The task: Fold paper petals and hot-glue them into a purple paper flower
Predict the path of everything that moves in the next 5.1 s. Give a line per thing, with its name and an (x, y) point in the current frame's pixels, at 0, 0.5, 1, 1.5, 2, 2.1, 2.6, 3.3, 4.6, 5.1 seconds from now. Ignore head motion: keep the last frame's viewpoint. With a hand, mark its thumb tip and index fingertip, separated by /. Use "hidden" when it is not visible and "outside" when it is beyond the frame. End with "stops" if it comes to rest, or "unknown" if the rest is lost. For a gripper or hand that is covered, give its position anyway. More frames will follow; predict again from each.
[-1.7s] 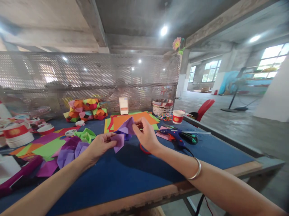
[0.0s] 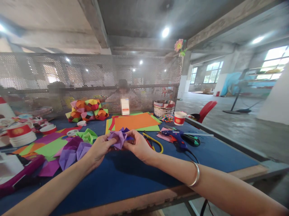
light purple folded paper petal: (119, 139) (117, 143) (119, 145) (119, 145) (121, 146) (121, 147) (120, 145) (119, 148) (122, 142) (124, 143)
left hand: (121, 138)/(121, 137) (118, 143)/(122, 141) (118, 144)/(123, 144) (121, 144)/(121, 141) (123, 140)/(124, 140) (123, 140)/(123, 140) (122, 139)/(121, 142) (121, 141)/(121, 143) (118, 137)/(118, 141) (124, 140)/(124, 136)
right hand: (119, 145)/(125, 137) (121, 141)/(120, 138) (124, 142)/(122, 143) (125, 142)/(126, 145) (125, 141)/(127, 143) (126, 142)/(127, 143) (124, 139)/(122, 139) (121, 143)/(123, 144) (123, 140)/(124, 138) (128, 141)/(126, 139)

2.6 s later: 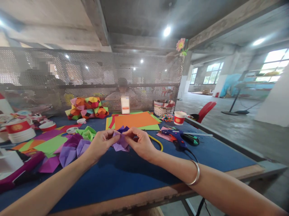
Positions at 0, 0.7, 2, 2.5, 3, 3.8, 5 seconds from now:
left hand: (123, 136)/(122, 140) (121, 139)/(121, 141) (118, 135)/(118, 139) (124, 138)/(124, 134) (123, 136)/(124, 137) (122, 139)/(121, 141) (121, 139)/(122, 140)
right hand: (124, 137)/(123, 137) (121, 141)/(123, 142) (123, 138)/(124, 136) (129, 139)/(126, 137) (126, 137)/(125, 138) (129, 140)/(123, 145) (123, 139)/(124, 142)

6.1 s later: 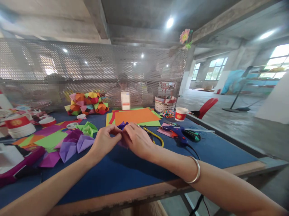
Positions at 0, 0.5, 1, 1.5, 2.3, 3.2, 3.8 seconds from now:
light purple folded paper petal: (121, 138) (124, 136) (123, 138) (123, 141) (124, 144) (124, 143) (121, 133)
left hand: (120, 134)/(121, 135) (124, 135)/(124, 130) (122, 132)/(123, 132) (121, 132)/(122, 133) (121, 137)/(123, 140) (120, 136)/(121, 142) (118, 129)/(117, 130)
right hand: (124, 134)/(123, 134) (131, 133)/(128, 134) (128, 132)/(124, 133) (123, 134)/(124, 135) (126, 137)/(125, 138) (126, 135)/(126, 139) (119, 141)/(124, 135)

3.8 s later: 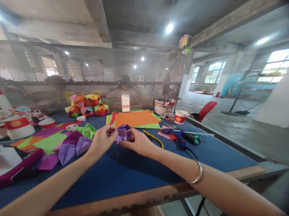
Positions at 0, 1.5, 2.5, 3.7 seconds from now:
blue hot glue gun: (177, 135) hidden (165, 116) (136, 135)
left hand: (118, 132)/(117, 133) (123, 137)/(124, 138) (119, 134)/(119, 136) (118, 134)/(117, 136)
right hand: (119, 143)/(124, 137) (158, 129)/(158, 129) (160, 127)/(162, 125) (132, 141)/(134, 141)

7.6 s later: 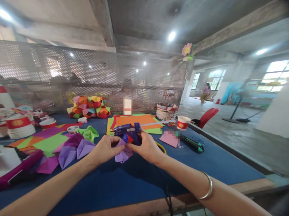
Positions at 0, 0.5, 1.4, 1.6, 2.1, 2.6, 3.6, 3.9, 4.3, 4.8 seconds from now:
light purple folded paper petal: (122, 152) (122, 150) (122, 145) (123, 146) (124, 149) (125, 147) (125, 151) (125, 151) (124, 145) (121, 145)
blue hot glue gun: (131, 132) (135, 128) (138, 129) (137, 129) (136, 129) (135, 130) (134, 131) (135, 131) (139, 129) (141, 129)
left hand: (126, 147)/(124, 152) (125, 147)/(124, 147) (127, 140)/(125, 140) (127, 142)/(126, 142) (128, 143)/(128, 144) (127, 142)/(127, 143) (127, 146)/(127, 148) (127, 146)/(127, 148) (126, 141)/(125, 141) (123, 139)/(121, 138)
right hand: (126, 145)/(129, 135) (129, 136)/(133, 135) (129, 139)/(135, 132) (128, 142)/(133, 133) (129, 144)/(132, 133) (130, 137)/(132, 132) (127, 143)/(132, 131) (127, 143)/(132, 132) (131, 135)/(137, 131) (131, 136)/(139, 132)

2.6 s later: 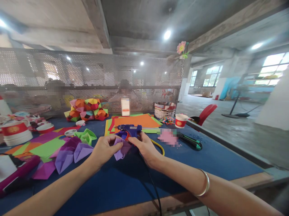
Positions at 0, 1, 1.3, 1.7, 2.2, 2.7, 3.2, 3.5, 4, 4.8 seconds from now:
light purple folded paper petal: (121, 149) (122, 152) (122, 152) (121, 146) (118, 147) (118, 146) (121, 152) (121, 151) (123, 153) (112, 141)
blue hot glue gun: (132, 131) (130, 132) (131, 132) (136, 129) (138, 130) (137, 130) (134, 130) (131, 131) (133, 130) (136, 131)
left hand: (124, 144)/(124, 144) (124, 148)/(124, 150) (124, 147)/(125, 149) (123, 142)/(122, 142) (120, 141)/(118, 139) (123, 143)/(122, 141) (125, 145)/(124, 143) (125, 145)/(124, 143) (126, 146)/(125, 145) (116, 138)/(114, 138)
right hand: (127, 139)/(128, 133) (124, 144)/(129, 132) (124, 144)/(129, 133) (128, 136)/(134, 131) (128, 137)/(136, 133) (126, 140)/(135, 133) (124, 144)/(132, 130) (124, 143)/(131, 132) (127, 140)/(132, 131) (130, 138)/(133, 143)

